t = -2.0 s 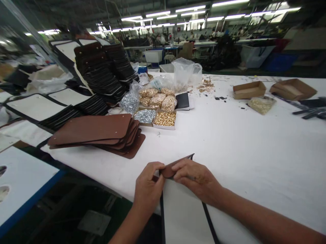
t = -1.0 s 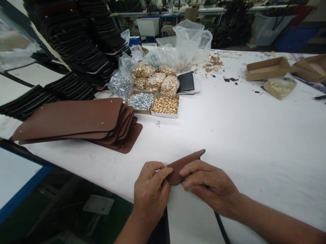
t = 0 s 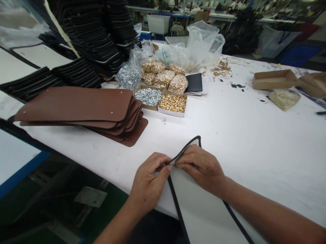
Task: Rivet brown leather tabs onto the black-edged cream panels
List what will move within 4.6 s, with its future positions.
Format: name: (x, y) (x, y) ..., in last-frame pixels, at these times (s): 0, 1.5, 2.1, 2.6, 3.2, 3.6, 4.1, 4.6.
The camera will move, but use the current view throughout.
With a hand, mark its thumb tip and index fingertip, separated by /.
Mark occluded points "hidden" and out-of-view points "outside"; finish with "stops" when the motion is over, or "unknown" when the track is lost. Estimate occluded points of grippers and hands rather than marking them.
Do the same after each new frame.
black-edged cream panel with brown leather back: (204, 207) (204, 206) (202, 206) (206, 206) (201, 204) (197, 197) (199, 200) (202, 203)
left hand: (170, 166)/(175, 165) (170, 165)/(175, 162) (170, 170)/(177, 167) (172, 170)/(176, 166) (172, 176)/(178, 174) (172, 177)/(179, 173) (173, 174)/(178, 173) (173, 170)/(180, 168)
right hand: (180, 164)/(176, 165) (179, 162)/(177, 147) (177, 166)/(176, 165) (182, 163)/(180, 164) (184, 166)/(179, 165) (183, 170)/(177, 170) (181, 171)/(179, 172) (179, 169)/(178, 169)

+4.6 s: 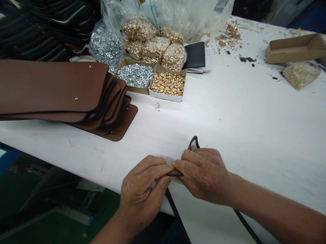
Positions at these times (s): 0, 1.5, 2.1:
black-edged cream panel with brown leather back: (206, 216) outside hidden
left hand: (169, 172)/(178, 171) (191, 235)/(164, 206) unknown
right hand: (177, 170)/(176, 168) (231, 124)/(214, 121) (214, 132)/(202, 132)

